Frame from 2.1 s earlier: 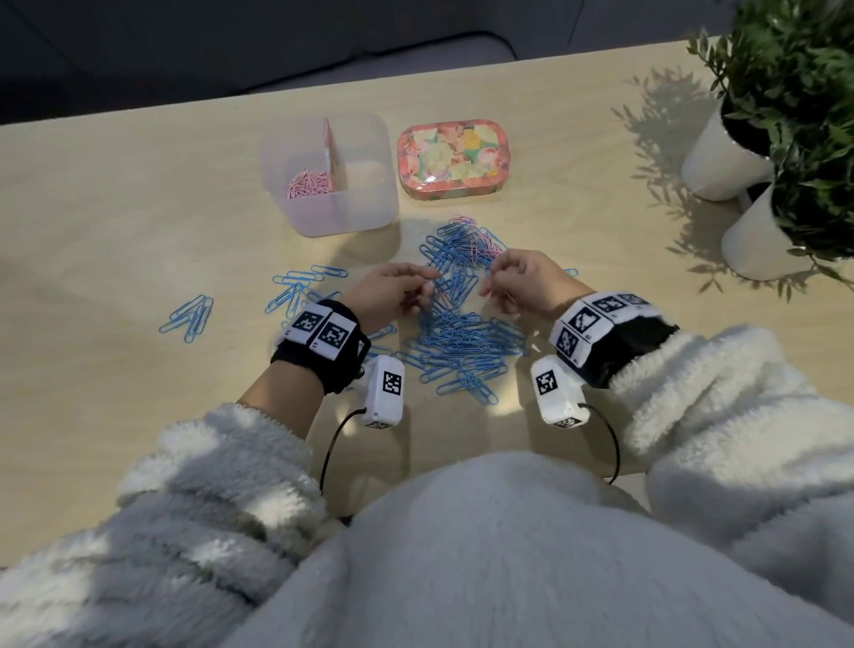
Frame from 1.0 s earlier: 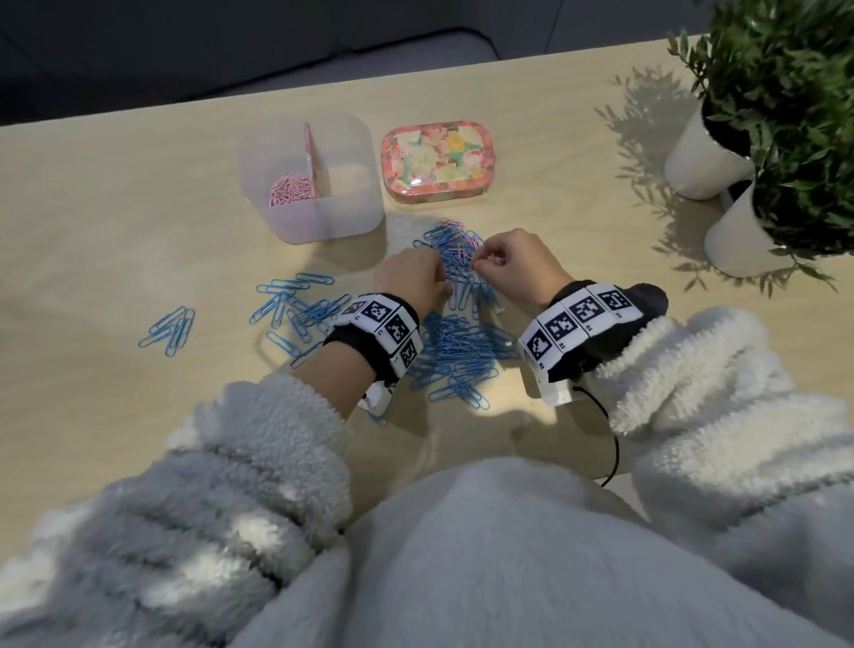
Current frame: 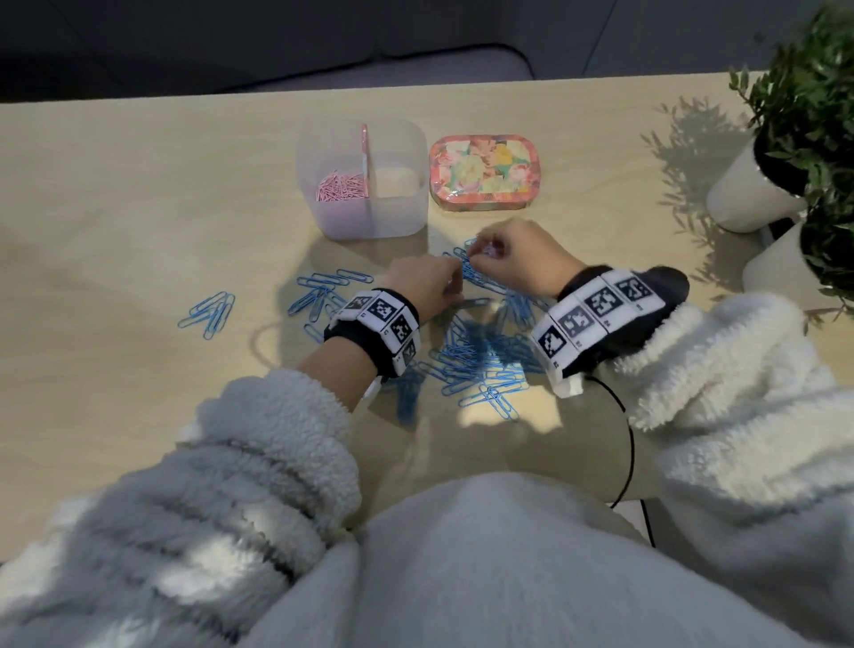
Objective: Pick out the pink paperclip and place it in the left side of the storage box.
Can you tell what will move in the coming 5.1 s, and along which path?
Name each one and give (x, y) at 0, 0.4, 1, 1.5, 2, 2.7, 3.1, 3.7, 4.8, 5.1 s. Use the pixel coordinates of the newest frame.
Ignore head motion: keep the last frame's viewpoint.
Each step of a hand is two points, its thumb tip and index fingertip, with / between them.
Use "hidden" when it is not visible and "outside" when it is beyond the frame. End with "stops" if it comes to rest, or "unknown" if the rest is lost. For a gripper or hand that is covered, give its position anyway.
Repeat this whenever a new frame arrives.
bunch of pink paperclips: (513, 257) (513, 257) (513, 257) (513, 257) (513, 257) (513, 257) (513, 257) (598, 302) hidden hidden
left hand: (465, 295)/(455, 286) (402, 285)/(398, 293) (343, 166)/(340, 166) (467, 299)/(471, 285) (451, 313)/(456, 300) (467, 268)/(466, 268) (476, 261)/(474, 264) (529, 299)/(526, 294) (458, 238)/(460, 264) (487, 264)/(481, 264)
right hand: (477, 255)/(469, 261) (362, 160)/(358, 147) (480, 202)/(456, 203) (519, 331)/(498, 326) (517, 299)/(518, 295) (529, 308)/(536, 311) (538, 318)/(535, 321) (573, 272)/(566, 285) (484, 289)/(476, 283) (533, 269)/(533, 276)

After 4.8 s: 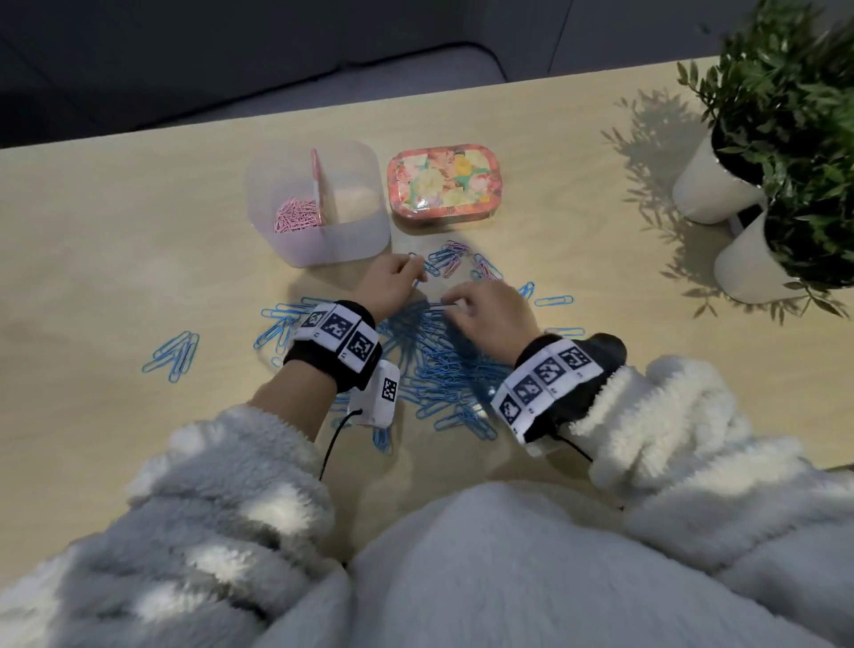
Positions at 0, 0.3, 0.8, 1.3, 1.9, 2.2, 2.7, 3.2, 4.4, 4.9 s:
bunch of pink paperclips: hidden hidden hidden (518, 266) (516, 266) (515, 266) (530, 251) (330, 163) hidden hidden
left hand: (420, 257)/(425, 283) (452, 280)/(448, 280) (453, 270)/(446, 268) (422, 249)/(423, 246) (435, 246)/(429, 243) (422, 266)/(423, 260) (475, 273)/(465, 272) (336, 268)/(327, 279) (456, 306)/(465, 305) (468, 301)/(470, 299)
right hand: (451, 307)/(444, 300) (500, 281)/(502, 288) (500, 284)/(502, 293) (507, 234)/(520, 249) (454, 254)/(463, 263) (495, 248)/(491, 253) (527, 231)/(513, 236) (329, 134)/(309, 157) (530, 313)/(536, 316) (530, 321)/(520, 324)

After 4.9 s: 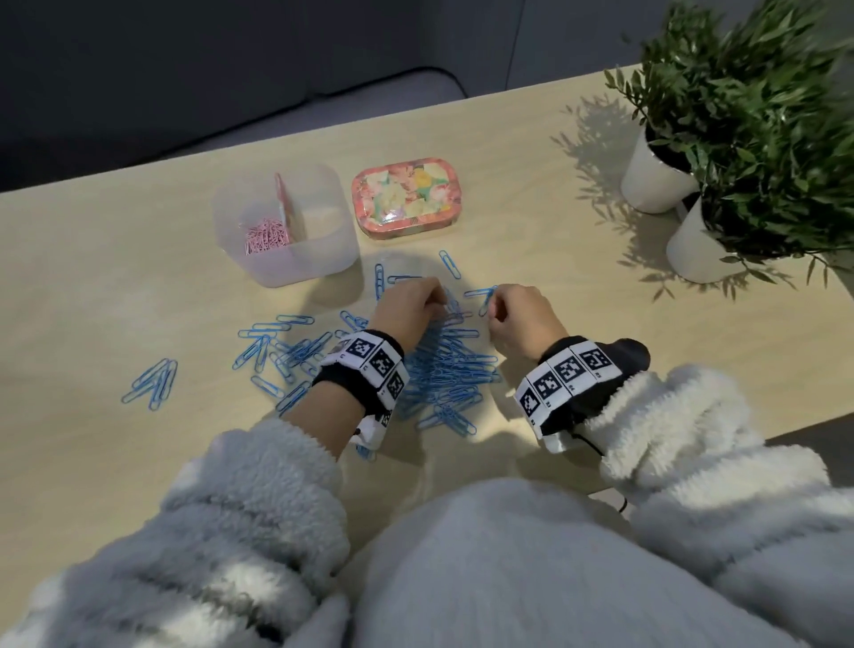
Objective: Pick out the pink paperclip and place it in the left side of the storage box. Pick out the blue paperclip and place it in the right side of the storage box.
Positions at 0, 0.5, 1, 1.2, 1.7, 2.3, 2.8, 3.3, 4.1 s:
small cluster of blue paperclips: (152, 382) (152, 382) (152, 382) (152, 382) (152, 382) (152, 382) (152, 382) (162, 378) (176, 372)
left hand: (437, 304)/(440, 302) (401, 290)/(403, 281) (412, 305)/(410, 305) (383, 291)/(396, 291) (395, 328)/(390, 320) (413, 333)/(407, 330) (292, 297)/(299, 293) (259, 221)/(261, 220) (201, 381)/(172, 387)
right hand: (498, 318)/(489, 321) (468, 317)/(462, 314) (480, 313)/(471, 318) (488, 294)/(486, 300) (446, 347)/(452, 343) (437, 268)/(444, 282) (235, 190)/(231, 193) (394, 231)/(382, 246) (474, 262)/(468, 260)

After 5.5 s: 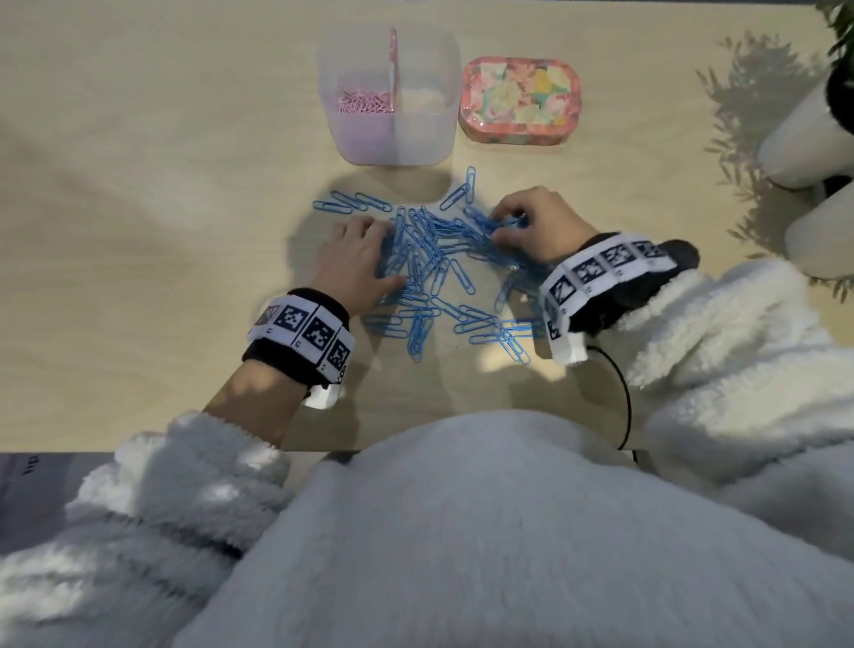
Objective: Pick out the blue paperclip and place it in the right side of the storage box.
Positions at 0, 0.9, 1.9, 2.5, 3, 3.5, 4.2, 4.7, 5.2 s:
bunch of blue paperclips: (508, 222) (418, 94) hidden hidden hidden hidden hidden hidden hidden
left hand: (407, 275)/(386, 224) (425, 246)/(439, 227) (430, 75)/(419, 63) (346, 247)/(340, 206) (356, 258)/(358, 246) (372, 247)/(371, 241) (424, 85)/(413, 74) (347, 241)/(337, 216) (365, 289)/(359, 261)
right hand: (496, 235)/(492, 225) (439, 34)/(429, 53) (442, 255)/(442, 222) (351, 243)/(362, 207) (395, 258)/(387, 248) (415, 277)/(419, 260) (459, 202)/(475, 185) (426, 51)/(416, 51) (398, 273)/(388, 243)

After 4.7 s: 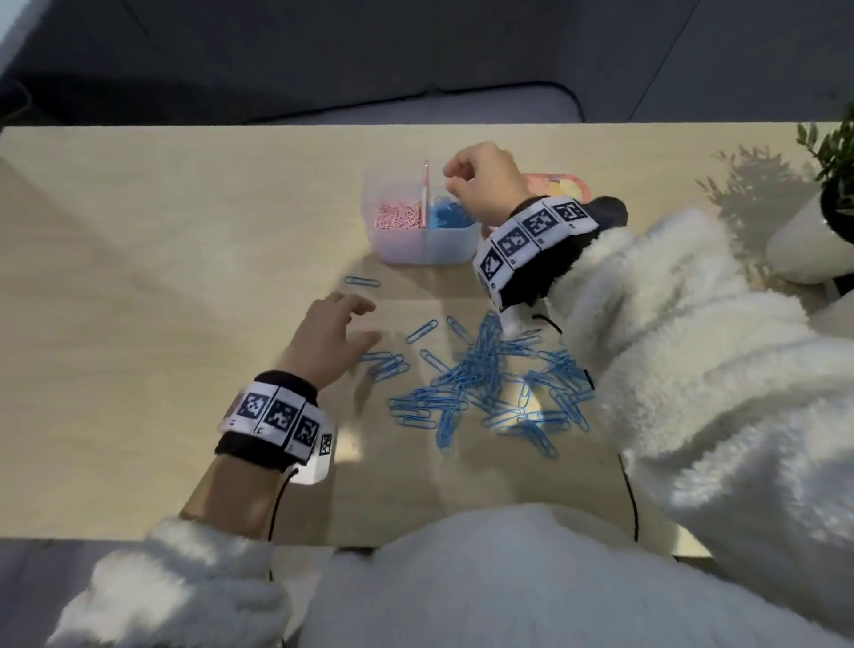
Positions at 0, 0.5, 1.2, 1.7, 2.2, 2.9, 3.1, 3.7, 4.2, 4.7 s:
bunch of blue paperclips: (384, 365) (390, 365) (394, 360) (445, 199) hidden hidden hidden hidden hidden hidden
bunch of blue paperclips: hidden hidden hidden hidden hidden (480, 361) (468, 370) (498, 259) hidden hidden
bunch of blue paperclips: hidden hidden hidden hidden hidden hidden (443, 380) (429, 356) (437, 237) hidden
left hand: (381, 337)/(372, 313) (396, 380)/(390, 353) (387, 359)/(390, 352) (432, 209)/(436, 199) (339, 255)/(341, 257) (446, 389)/(423, 357) (452, 393)/(443, 358) (426, 361)/(425, 351) (430, 240)/(433, 233) (434, 195)/(438, 209)
right hand: (455, 180)/(446, 179) (427, 366)/(417, 335) (448, 273)/(440, 269) (496, 206)/(483, 190) (532, 304)/(518, 307) (473, 373)/(483, 333) (463, 392)/(464, 345) (484, 270)/(484, 277) (460, 181)/(459, 186) (482, 304)/(464, 300)

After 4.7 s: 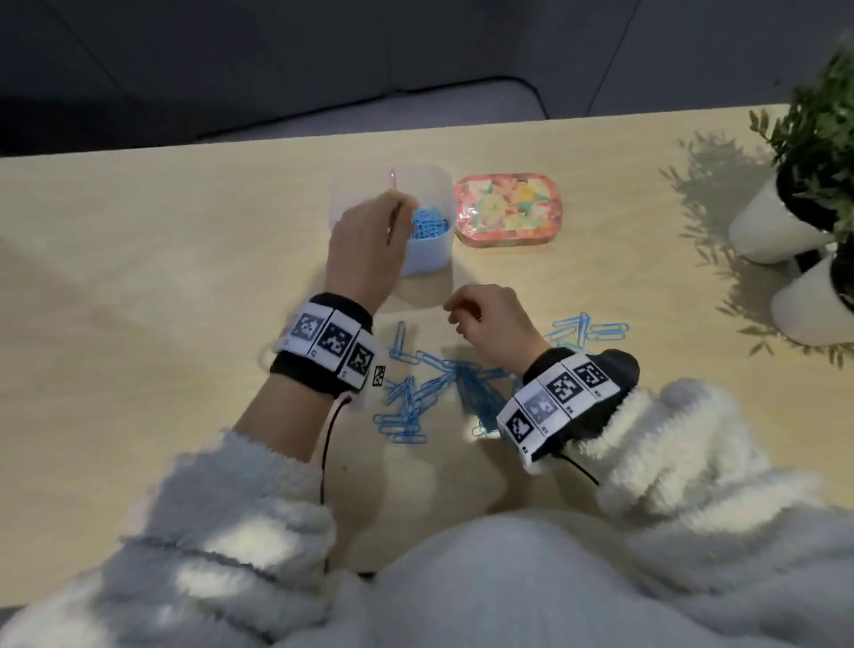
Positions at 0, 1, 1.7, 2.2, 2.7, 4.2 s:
bunch of blue paperclips: hidden (432, 376) (433, 363) (439, 186) hidden hidden
bunch of blue paperclips: hidden (389, 391) (399, 372) (411, 328) (421, 212) hidden
left hand: (403, 207)/(409, 220) (399, 439)/(375, 349) (389, 379)/(392, 366) (403, 336)/(404, 325) (415, 218)/(408, 203) (473, 391)/(479, 347)
right hand: (462, 311)/(444, 309) (417, 402)/(425, 348) (439, 363)/(430, 355) (436, 204)/(438, 197) (454, 169)/(443, 182) (500, 390)/(488, 360)

